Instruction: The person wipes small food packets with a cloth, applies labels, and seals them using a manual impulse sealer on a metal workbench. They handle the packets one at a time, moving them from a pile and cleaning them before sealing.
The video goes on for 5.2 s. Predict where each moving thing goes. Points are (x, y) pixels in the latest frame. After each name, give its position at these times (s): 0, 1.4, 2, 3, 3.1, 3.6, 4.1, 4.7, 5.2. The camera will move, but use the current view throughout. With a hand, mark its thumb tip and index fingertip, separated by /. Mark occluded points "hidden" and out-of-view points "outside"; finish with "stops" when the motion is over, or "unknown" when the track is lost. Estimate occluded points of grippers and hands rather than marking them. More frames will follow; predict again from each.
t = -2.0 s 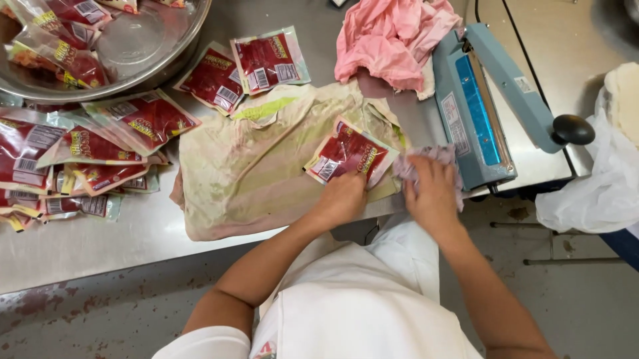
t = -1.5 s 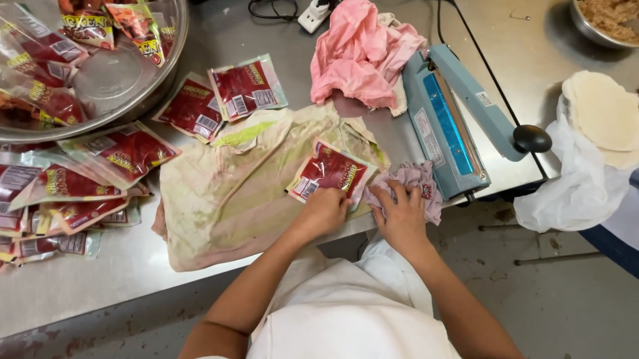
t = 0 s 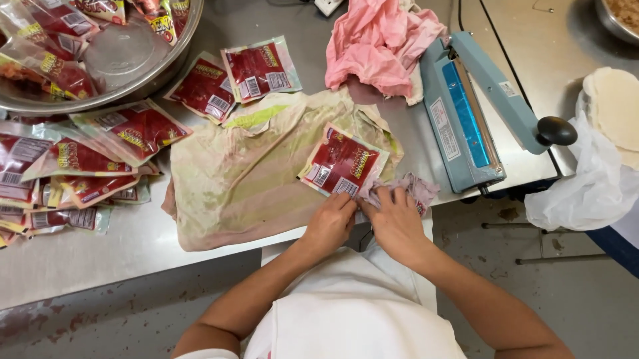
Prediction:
lilac wiping cloth: (407, 192) (372, 169) (397, 171) (399, 173) (399, 172) (418, 165) (414, 142) stops
red food packet: (343, 165) (342, 148) (343, 158) (266, 75) stops
red food packet: (50, 74) (50, 74) (50, 74) (69, 82) (66, 85) (44, 55) (343, 162) (360, 171) (358, 167)
left hand: (352, 213)/(351, 213) (304, 179)/(299, 181) (322, 137)/(322, 143) (34, 82)/(30, 71) (36, 84)/(27, 76) outside (342, 157)/(346, 151) (337, 165)/(334, 160) (321, 155)/(324, 159)
right hand: (375, 215)/(365, 204) (314, 177)/(306, 160) (393, 187)/(393, 168) (393, 188)/(391, 168) (393, 186)/(391, 168) (414, 161)/(414, 137) (358, 159)/(359, 140) (398, 162)/(399, 167) (400, 161)/(399, 167)

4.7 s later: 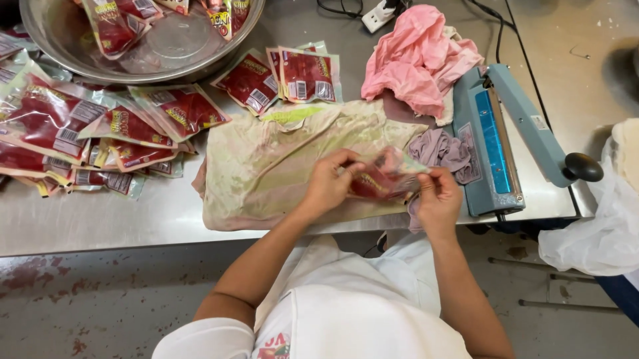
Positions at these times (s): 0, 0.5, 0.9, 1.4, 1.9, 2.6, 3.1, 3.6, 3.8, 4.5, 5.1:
lilac wiping cloth: (441, 156) (441, 156) (441, 156) (429, 188) (396, 147) (362, 177) (433, 172) (351, 162) (355, 176) (395, 182) (415, 116)
red food packet: (384, 177) (384, 173) (381, 175) (378, 164) (362, 167) (373, 167) (382, 167) (395, 183) (401, 190) (369, 173) (383, 170)
left hand: (365, 166)/(363, 161) (353, 153)/(354, 158) (345, 157)/(345, 160) (343, 150)/(344, 151) (345, 148)/(344, 150) (352, 157)/(348, 164) (357, 151)/(353, 154) (353, 152)/(355, 152) (348, 152)/(351, 154) (359, 167)/(356, 166) (353, 165)/(351, 163)
right hand: (423, 173)/(424, 177) (424, 173)/(423, 178) (416, 167)/(414, 170) (431, 161)/(429, 146) (402, 149)/(400, 122) (387, 174)/(369, 155) (460, 182)/(458, 155) (355, 186)/(349, 113) (346, 180)/(338, 131) (417, 177)/(410, 152) (404, 167)/(411, 138)

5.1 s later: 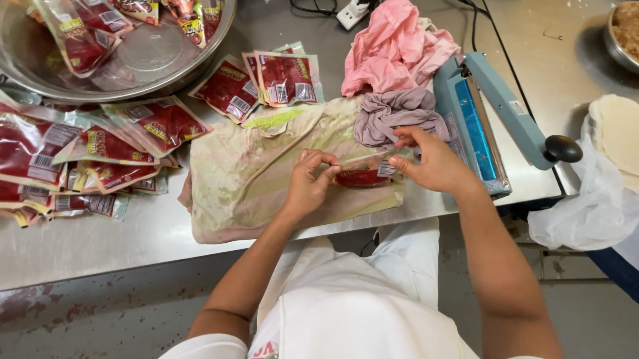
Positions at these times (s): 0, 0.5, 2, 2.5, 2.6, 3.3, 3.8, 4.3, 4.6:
red food packet: (369, 170) (366, 174) (458, 159) (456, 141) (455, 131) stops
blue impulse sealer with hinged arm: (490, 125) (490, 125) (490, 125) (490, 125) (490, 125) (482, 126) (476, 127) (475, 127) (481, 126)
left hand: (339, 167)/(336, 166) (332, 161)/(331, 162) (451, 164)/(433, 147) (446, 149)/(429, 135) (443, 139)/(428, 125) (440, 139)/(427, 122) (438, 132)/(427, 121) stops
right hand: (390, 165)/(394, 135) (394, 167)/(396, 166) (502, 142)/(511, 140) (495, 114)/(494, 114) (494, 104)/(493, 104) (530, 153)/(531, 132) (513, 164)/(516, 153) (515, 162)/(520, 152) (542, 148)/(535, 133)

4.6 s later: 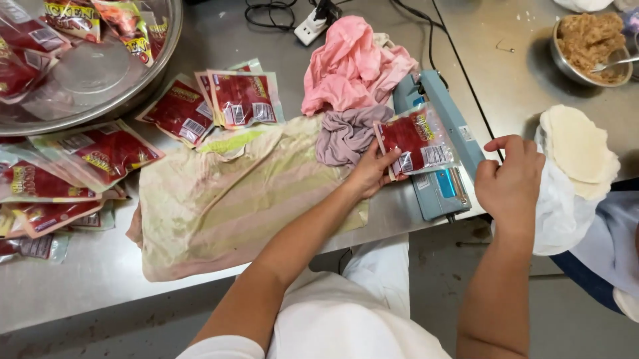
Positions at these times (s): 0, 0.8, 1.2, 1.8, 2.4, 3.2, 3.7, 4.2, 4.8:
lilac wiping cloth: (349, 135) (349, 135) (349, 135) (349, 135) (356, 136) (387, 192) (289, 181) (293, 206) (289, 179)
red food packet: (415, 143) (410, 142) (410, 142) (409, 141) (311, 187) (306, 184) (313, 163) (305, 174) (312, 174)
left hand: (399, 149)/(393, 136) (399, 146)/(391, 132) (394, 144)/(389, 132) (401, 141)/(390, 132) (288, 185)/(265, 148) (373, 165)/(385, 172) (270, 204)/(265, 198) (267, 199)/(265, 202) (268, 203)/(265, 203)
right hand: (498, 166)/(491, 150) (473, 178)/(475, 175) (473, 179)/(474, 176) (499, 158)/(492, 154) (359, 143)/(362, 126) (385, 190)/(394, 173) (283, 209)/(281, 194) (294, 236)/(287, 215) (284, 206)/(269, 189)

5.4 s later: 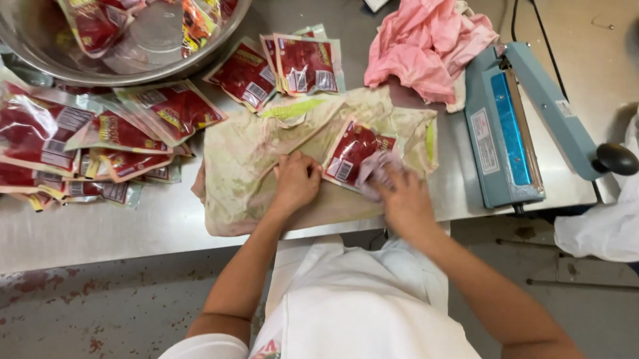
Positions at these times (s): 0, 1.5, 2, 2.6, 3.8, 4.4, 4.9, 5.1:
lilac wiping cloth: (379, 173) (434, 162) (441, 176) (447, 183) (443, 183) (391, 168) (419, 184) (410, 188)
red food packet: (357, 156) (356, 151) (359, 153) (356, 150) (358, 155) (356, 159) (354, 163) (351, 137)
left hand: (319, 169)/(317, 175) (379, 179)/(374, 174) (378, 189)/(374, 185) (378, 178)/(373, 185) (370, 201)/(371, 200) (321, 171)/(316, 175) (329, 163)/(332, 166) (332, 115)/(333, 120)
right hand: (385, 195)/(373, 184) (400, 179)/(413, 160) (434, 160)/(449, 136) (404, 169)/(398, 155) (396, 176)/(391, 158) (336, 154)/(331, 138) (403, 174)/(407, 146) (401, 173)/(404, 148)

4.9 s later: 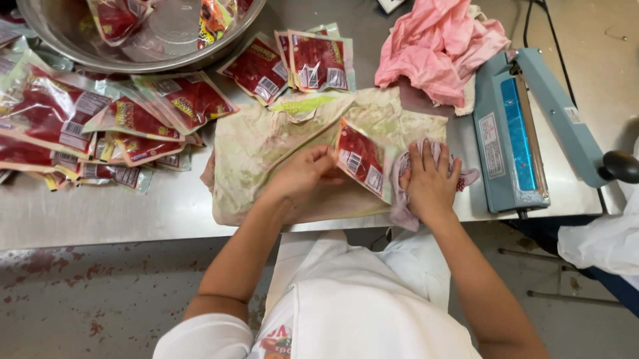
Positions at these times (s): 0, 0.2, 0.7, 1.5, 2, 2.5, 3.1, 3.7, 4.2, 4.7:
lilac wiping cloth: (424, 184) (415, 187) (416, 187) (416, 189) (435, 187) (435, 187) (435, 187) (429, 186) (444, 150) (386, 184)
red food packet: (361, 160) (360, 132) (358, 65) stops
red food packet: (215, 22) (215, 22) (239, 29) (303, 46) (383, 160) (386, 159) (383, 165) (381, 156) (377, 152) hidden
left hand: (337, 157)/(339, 160) (343, 109)/(344, 114) (230, 5)/outside (282, 41)/(283, 46) (366, 150)/(379, 127) (360, 149)/(361, 145) (344, 150)/(348, 151) (348, 144)/(349, 136) (353, 135)/(350, 139) (353, 148)/(358, 139)
right hand: (409, 173)/(414, 147) (407, 172)/(411, 148) (407, 173)/(412, 147) (424, 154)/(430, 138) (415, 167)/(415, 161) (415, 158)/(413, 162) (419, 163)/(417, 170) (457, 173)/(469, 167) (499, 116)/(517, 113) (356, 169)/(344, 128)

